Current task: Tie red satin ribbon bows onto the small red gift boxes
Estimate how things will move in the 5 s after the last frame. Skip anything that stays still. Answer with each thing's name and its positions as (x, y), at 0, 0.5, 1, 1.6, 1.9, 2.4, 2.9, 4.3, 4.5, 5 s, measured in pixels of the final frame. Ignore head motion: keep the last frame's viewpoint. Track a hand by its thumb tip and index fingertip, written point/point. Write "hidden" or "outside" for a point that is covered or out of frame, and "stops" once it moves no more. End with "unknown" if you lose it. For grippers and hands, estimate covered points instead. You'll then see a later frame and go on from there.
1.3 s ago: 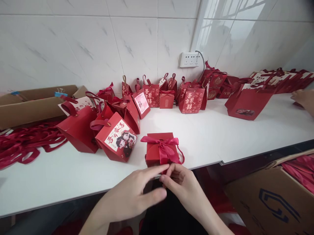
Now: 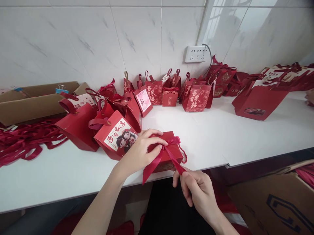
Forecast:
small red gift box with satin bow: (164, 153) (165, 152) (165, 154) (164, 153) (161, 153) (164, 156) (167, 161) (169, 166) (170, 167) (198, 176)
left hand: (161, 145)/(168, 146) (161, 145)/(168, 143) (161, 145)/(165, 141) (155, 138)/(150, 144) (152, 141)/(144, 152) (151, 152)/(147, 159) (152, 155)/(149, 164) (148, 155)/(145, 169) (153, 156)/(149, 167) (216, 215)/(233, 226)
right hand: (182, 169)/(187, 200) (144, 177)/(147, 189) (161, 187)/(166, 197) (170, 133)/(176, 144) (170, 136)/(177, 146) (172, 140)/(180, 150) (175, 142)/(184, 153) (192, 194)/(184, 139) (180, 187)/(180, 138) (196, 185)/(228, 157)

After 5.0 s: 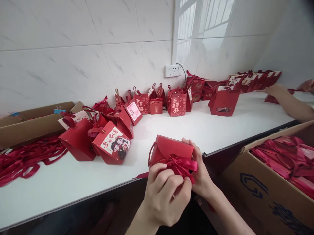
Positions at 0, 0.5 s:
small red gift box with satin bow: (172, 159) (201, 165)
left hand: (181, 180)/(190, 182) (173, 149)/(169, 159)
right hand: (175, 169)/(189, 141) (206, 179)/(229, 147)

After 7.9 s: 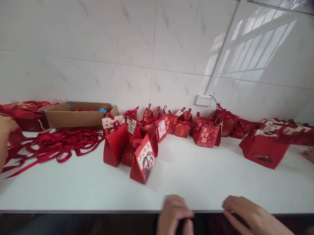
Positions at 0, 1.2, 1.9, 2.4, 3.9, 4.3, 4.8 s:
small red gift box with gold lettering and cord handles: (148, 128) (145, 128) (179, 140) (179, 160) (177, 158) (178, 156) (180, 156)
red gift bag with cartoon couple picture: (143, 161) (138, 154) (137, 147) stops
left hand: (169, 199)/(172, 197) (134, 168)/(129, 161) (143, 169)/(143, 162) (169, 140)/(172, 141) (175, 166)/(163, 175) (176, 165)/(170, 176) (176, 153)/(171, 154)
right hand: (215, 208)/(215, 212) (143, 133)/(143, 123) (191, 138)/(180, 116) (192, 159)/(179, 139) (185, 167)/(195, 180) (186, 159)/(189, 173) (186, 151)/(188, 166)

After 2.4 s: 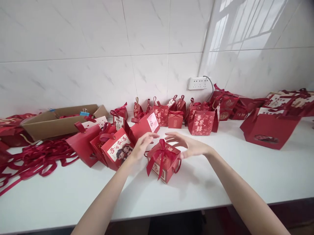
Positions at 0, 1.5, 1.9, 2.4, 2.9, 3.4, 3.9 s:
left hand: (153, 139)/(158, 139) (159, 169)/(147, 181) (163, 166)/(157, 180) (161, 153)/(158, 154) (148, 140)/(144, 146) (158, 105)/(165, 104) (156, 104)/(156, 102)
right hand: (178, 158)/(165, 135) (171, 169)/(183, 182) (169, 160)/(175, 176) (168, 151)/(174, 168) (196, 111)/(205, 119) (173, 96)/(162, 100) (174, 103)/(167, 102)

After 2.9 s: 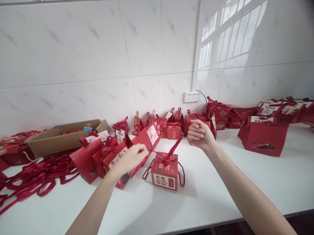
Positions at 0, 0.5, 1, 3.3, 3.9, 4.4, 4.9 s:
small red gift box with gold lettering and cord handles: (165, 172) (163, 166) (163, 167) (174, 166) (169, 165) stops
left hand: (148, 151)/(145, 157) (156, 118)/(162, 117) (154, 118)/(154, 115) (171, 156)/(171, 155) (165, 155)/(165, 156) (162, 154)/(160, 156) (162, 155)/(160, 155)
right hand: (190, 122)/(200, 129) (168, 110)/(159, 114) (169, 116)/(163, 116) unknown

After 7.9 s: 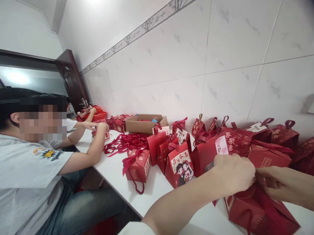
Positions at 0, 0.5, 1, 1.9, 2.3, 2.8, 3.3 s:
small red gift box with gold lettering and cord handles: (258, 210) (251, 199) (259, 200) (267, 203) (275, 205) stops
left hand: (251, 175)/(244, 170) (236, 161)/(244, 165) (261, 154)/(250, 148) (238, 121)/(233, 126) (253, 122)/(249, 129) (270, 135)/(265, 136) (276, 139)/(264, 156)

